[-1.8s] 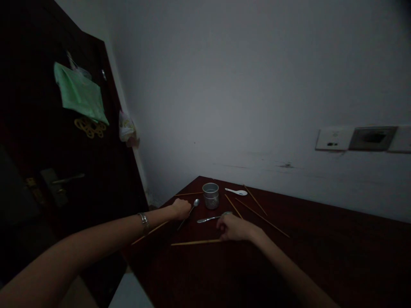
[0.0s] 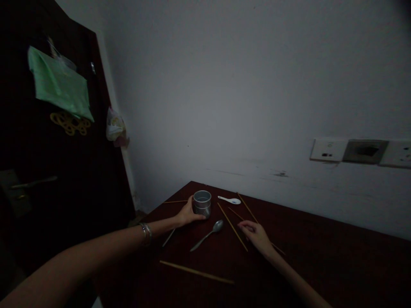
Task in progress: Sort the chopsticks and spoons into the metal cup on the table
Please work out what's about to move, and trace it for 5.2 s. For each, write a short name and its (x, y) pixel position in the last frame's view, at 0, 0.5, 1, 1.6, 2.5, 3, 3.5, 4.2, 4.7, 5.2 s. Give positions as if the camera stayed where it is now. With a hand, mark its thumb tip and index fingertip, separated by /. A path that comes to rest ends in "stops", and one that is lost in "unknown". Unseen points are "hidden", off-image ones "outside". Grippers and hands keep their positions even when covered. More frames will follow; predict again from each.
metal cup: (202, 204) (204, 194) (209, 181) (210, 182) (212, 184) stops
light wooden chopstick: (232, 227) (232, 227) (232, 227) (232, 227) (232, 225) (228, 223) (227, 221) (226, 222) (219, 215) (216, 215)
left hand: (205, 218)/(197, 195) (207, 198)/(199, 187) (213, 185)/(204, 178) (214, 187)/(205, 180) unknown
right hand: (239, 224)/(238, 228) (240, 225)/(239, 229) (241, 226)/(239, 230) (242, 227)/(239, 230) (237, 232)/(236, 230) (238, 230)/(235, 230) (256, 221)/(252, 218) (262, 236)/(262, 235) (251, 236)/(254, 236) (252, 226)/(257, 235)

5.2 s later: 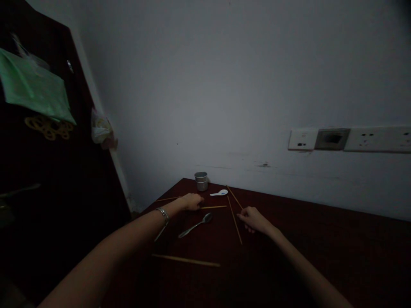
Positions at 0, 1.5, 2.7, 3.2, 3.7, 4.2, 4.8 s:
left hand: (198, 207)/(200, 207) (274, 244)/(278, 237) (272, 240)/(278, 236) (272, 239)/(277, 236) (271, 240)/(277, 236) (273, 243)/(277, 238) (273, 245)/(277, 238)
right hand: (238, 215)/(242, 222) (322, 254)/(315, 242) (325, 254)/(317, 242) (325, 253)/(316, 242) (325, 255)/(317, 243) stops

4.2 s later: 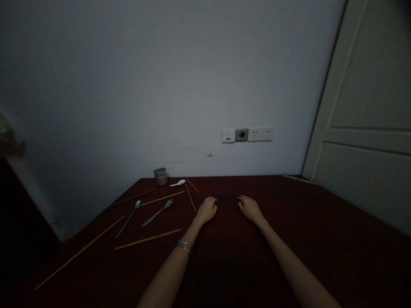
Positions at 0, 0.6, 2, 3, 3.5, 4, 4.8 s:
light wooden chopstick: (148, 239) (148, 239) (150, 240) (153, 243) (156, 228) (187, 201) (215, 208)
light wooden chopstick: (163, 198) (163, 198) (163, 198) (164, 199) (164, 187) (200, 189) (216, 206)
left hand: (215, 206)/(218, 202) (215, 207)/(218, 203) (164, 239)/(167, 233) (164, 239)/(164, 239) (165, 227)/(166, 226) (188, 180)/(188, 182) (212, 187)/(212, 189)
right hand: (240, 203)/(237, 199) (240, 204)/(238, 199) (219, 194)/(216, 190) (161, 199)/(161, 200) (164, 187)/(163, 187) (199, 181)/(200, 181) (214, 194)/(214, 194)

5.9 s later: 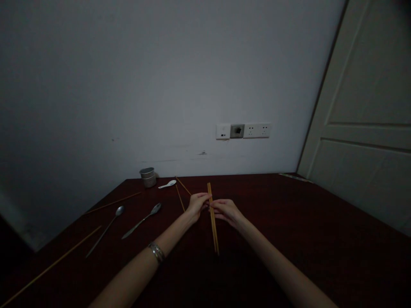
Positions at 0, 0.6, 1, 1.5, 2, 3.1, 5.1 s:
light wooden chopstick: (213, 219) (213, 220) (212, 221) (208, 225) (207, 229) stops
light wooden chopstick: (215, 219) (215, 220) (214, 221) (210, 225) (209, 229) stops
left hand: (212, 196)/(211, 197) (213, 193)/(209, 196) (212, 195)/(209, 199) (208, 201)/(207, 202) (205, 206)/(203, 208) (204, 200)/(201, 205) unknown
right hand: (210, 204)/(211, 204) (211, 206)/(212, 207) (210, 207)/(211, 208) (209, 206)/(213, 208) (216, 205)/(218, 206) (217, 205)/(216, 207) (186, 190)/(185, 191)

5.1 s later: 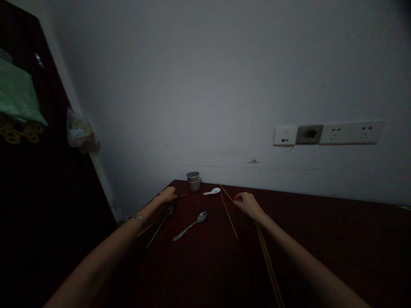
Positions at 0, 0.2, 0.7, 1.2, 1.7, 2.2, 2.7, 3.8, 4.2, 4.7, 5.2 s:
reddish-brown wooden chopstick: (229, 216) (229, 216) (229, 215) (236, 215) (264, 216) (287, 227) (281, 227) (281, 232) (281, 232) (280, 228) (282, 236)
reddish-brown wooden chopstick: hidden hidden (171, 199) (172, 185) (241, 213) (269, 221) (268, 225) (268, 230) (268, 230) (268, 226) (270, 233)
right hand: (235, 202)/(234, 203) (230, 202)/(231, 202) (224, 206)/(225, 204) (228, 198)/(228, 198) (256, 199)/(255, 198) (272, 202)/(270, 201) (268, 204)/(268, 203) (266, 211)/(265, 209) (266, 211)/(264, 209) (265, 211)/(266, 211) (268, 217)/(270, 218)

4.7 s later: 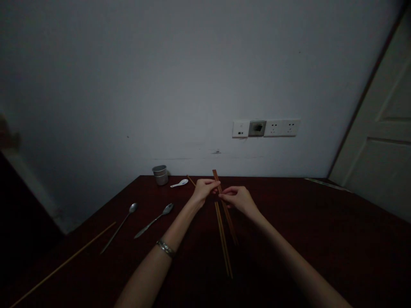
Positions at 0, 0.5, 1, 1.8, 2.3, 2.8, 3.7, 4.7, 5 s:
reddish-brown wooden chopstick: (226, 207) (228, 213) (238, 227) (234, 236) (234, 236) (232, 239) stops
reddish-brown wooden chopstick: (224, 207) (226, 213) (236, 227) (231, 236) (231, 236) (229, 239) (230, 240) stops
left hand: (222, 183)/(220, 186) (224, 187)/(222, 190) (213, 183)/(215, 190) (205, 196)/(207, 197) (205, 195)/(207, 197) (205, 196)/(207, 198) (205, 197)/(207, 198) (154, 194)/(156, 195) (102, 224)/(104, 225)
right hand: (220, 196)/(221, 195) (222, 200)/(224, 201) (230, 212)/(233, 210) (227, 222)/(228, 214) (226, 218)/(226, 216) (224, 222)/(225, 220) (225, 213)/(227, 216) (233, 203)/(233, 210) (220, 191)/(220, 195)

